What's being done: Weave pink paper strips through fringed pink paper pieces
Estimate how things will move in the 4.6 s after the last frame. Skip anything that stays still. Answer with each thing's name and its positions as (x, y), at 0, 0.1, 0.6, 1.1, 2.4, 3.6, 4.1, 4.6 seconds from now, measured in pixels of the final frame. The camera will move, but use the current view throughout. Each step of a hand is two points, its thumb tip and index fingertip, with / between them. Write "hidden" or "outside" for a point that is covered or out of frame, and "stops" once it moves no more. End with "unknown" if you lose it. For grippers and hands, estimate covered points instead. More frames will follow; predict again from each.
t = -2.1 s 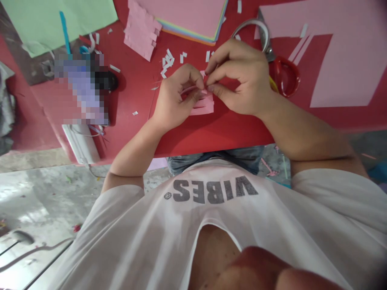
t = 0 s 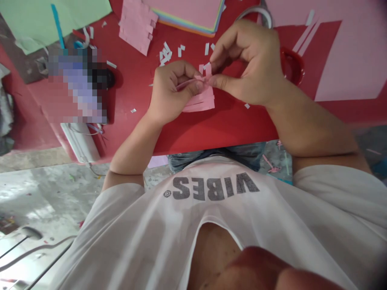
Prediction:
fringed pink paper piece: (202, 93) (202, 93) (203, 94) (203, 95) (203, 92) (195, 74) (199, 70) (201, 71)
left hand: (207, 86)/(200, 83) (206, 84)/(200, 81) (206, 88)/(207, 78) (204, 86)/(210, 77) (205, 86)/(206, 88) (190, 59)/(192, 73) (195, 70)/(195, 68) (198, 68)/(198, 72)
right hand: (207, 82)/(213, 64) (209, 78)/(211, 66) (206, 82)/(206, 80) (207, 84)/(206, 84) (214, 85)/(207, 78) (199, 92)/(208, 80) (209, 75)/(212, 45) (208, 78)/(212, 51)

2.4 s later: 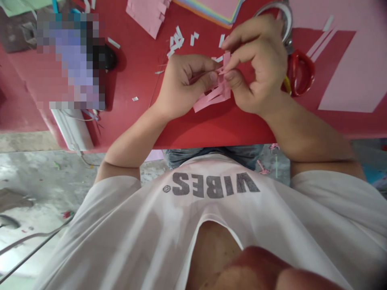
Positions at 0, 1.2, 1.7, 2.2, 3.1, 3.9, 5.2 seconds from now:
fringed pink paper piece: (218, 85) (211, 63) (216, 60) (218, 62) (221, 69) (220, 70) (213, 62)
left hand: (221, 78)/(220, 81) (210, 45)/(208, 62) (212, 59)/(211, 58) (215, 57)/(214, 63) (218, 59)/(211, 71) (214, 59)/(211, 65) (203, 54)/(197, 56)
right hand: (233, 78)/(224, 70) (213, 84)/(223, 73) (227, 67)/(235, 33) (224, 70)/(236, 40) (225, 55)/(228, 69) (224, 58)/(229, 72) (239, 48)/(235, 71)

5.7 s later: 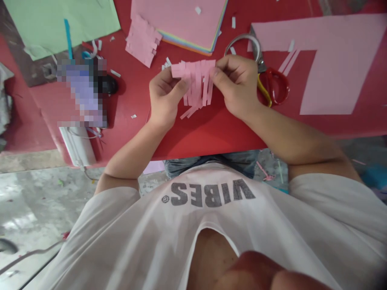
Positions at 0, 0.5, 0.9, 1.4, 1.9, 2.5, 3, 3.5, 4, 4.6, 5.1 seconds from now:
fringed pink paper piece: (197, 80) (196, 78) (173, 61) (154, 54) (167, 61) (169, 60) (180, 65) (172, 61) (174, 62) (177, 61) (192, 71)
narrow pink paper strip: hidden hidden (197, 91) (197, 91) (197, 91) (197, 91) (197, 91) (197, 91) (200, 98) (200, 83) (207, 80)
left hand: (190, 77)/(190, 75) (194, 84)/(193, 82) (170, 60)/(177, 61) (137, 42)/(163, 37) (149, 50)/(173, 47) (154, 51)/(177, 49) (164, 55)/(186, 58) (156, 57)/(178, 47) (157, 57)/(179, 41) (155, 58)/(169, 17) (160, 60)/(185, 39)
right hand: (210, 66)/(216, 83) (212, 62)/(215, 78) (229, 33)/(222, 58) (201, 108)/(181, 94) (195, 101)/(193, 98) (208, 85)/(207, 80) (215, 67)/(205, 67) (202, 99)/(202, 89) (195, 101)/(202, 99) (204, 74)/(204, 83) (203, 72)/(210, 84)

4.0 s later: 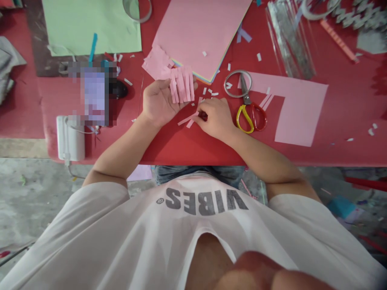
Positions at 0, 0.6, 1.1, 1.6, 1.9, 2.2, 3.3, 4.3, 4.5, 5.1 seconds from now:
fringed pink paper piece: (182, 85) (185, 85) (195, 94) (200, 99) (200, 99) (198, 100) (196, 106) (198, 105) (200, 104) (194, 93)
narrow pink paper strip: (198, 114) (200, 104) (206, 103) (206, 106) (205, 111) (206, 110) (205, 107) (202, 115) (202, 117) (206, 103)
left hand: (170, 79)/(189, 72) (169, 79)/(184, 56) (172, 82)/(193, 71) (172, 84)/(194, 79) (170, 84)/(191, 80) (172, 86)/(194, 78) (189, 95)/(199, 85) (201, 115)/(196, 108) (203, 113)/(199, 107) (197, 101)/(190, 95)
right hand: (193, 117)/(199, 116) (204, 98)/(203, 104) (203, 97)/(208, 106) (204, 103)/(210, 112) (198, 108)/(208, 118) (200, 106)/(209, 117) (201, 102)/(209, 110) unknown

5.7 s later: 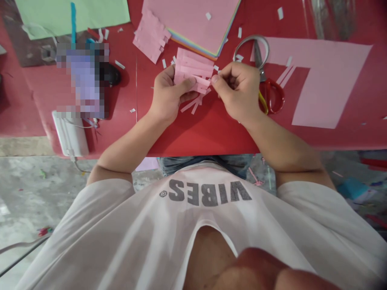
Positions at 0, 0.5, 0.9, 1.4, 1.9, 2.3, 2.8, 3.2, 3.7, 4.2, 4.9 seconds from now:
fringed pink paper piece: (194, 72) (197, 74) (197, 75) (197, 78) (195, 79) (193, 78) (193, 79) (193, 78) (193, 78) (194, 79) (194, 81)
left hand: (196, 79)/(191, 73) (196, 78)/(192, 75) (198, 81)/(194, 77) (195, 76)/(193, 80) (196, 78)/(191, 79) (196, 80)/(190, 79) (194, 80)/(192, 81) stops
right hand: (209, 74)/(218, 89) (205, 77)/(217, 87) (208, 76)/(215, 88) (203, 81)/(215, 89) (204, 87)/(213, 90) (207, 86)/(213, 91) (205, 83)/(214, 89) (207, 83)/(215, 89) (208, 88)/(213, 90) (209, 88)/(212, 92) (206, 90)/(214, 92)

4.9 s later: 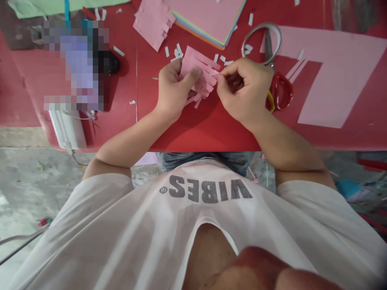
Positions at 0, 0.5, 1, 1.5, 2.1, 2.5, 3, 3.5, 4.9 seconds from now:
fringed pink paper piece: (200, 72) (201, 71) (202, 71) (202, 71) (201, 72) (201, 72) (203, 70) (197, 51) (212, 50)
narrow pink paper strip: (214, 79) (216, 75) (218, 75) (217, 76) (217, 76) (215, 75) (217, 72) (212, 51) hidden
left hand: (201, 69)/(197, 73) (202, 64)/(198, 73) (202, 70)/(198, 71) (203, 68)/(198, 73) (199, 71)/(195, 76) (199, 74)/(197, 71) (200, 72)/(201, 66) (188, 64)/(187, 48) (206, 74)/(200, 64)
right hand: (212, 82)/(221, 85) (221, 67)/(227, 77) (223, 70)/(224, 76) (221, 72)/(223, 77) (223, 68)/(226, 72) (219, 63)/(223, 72) (232, 59)/(225, 56) (214, 72)/(216, 76) (225, 63)/(226, 75)

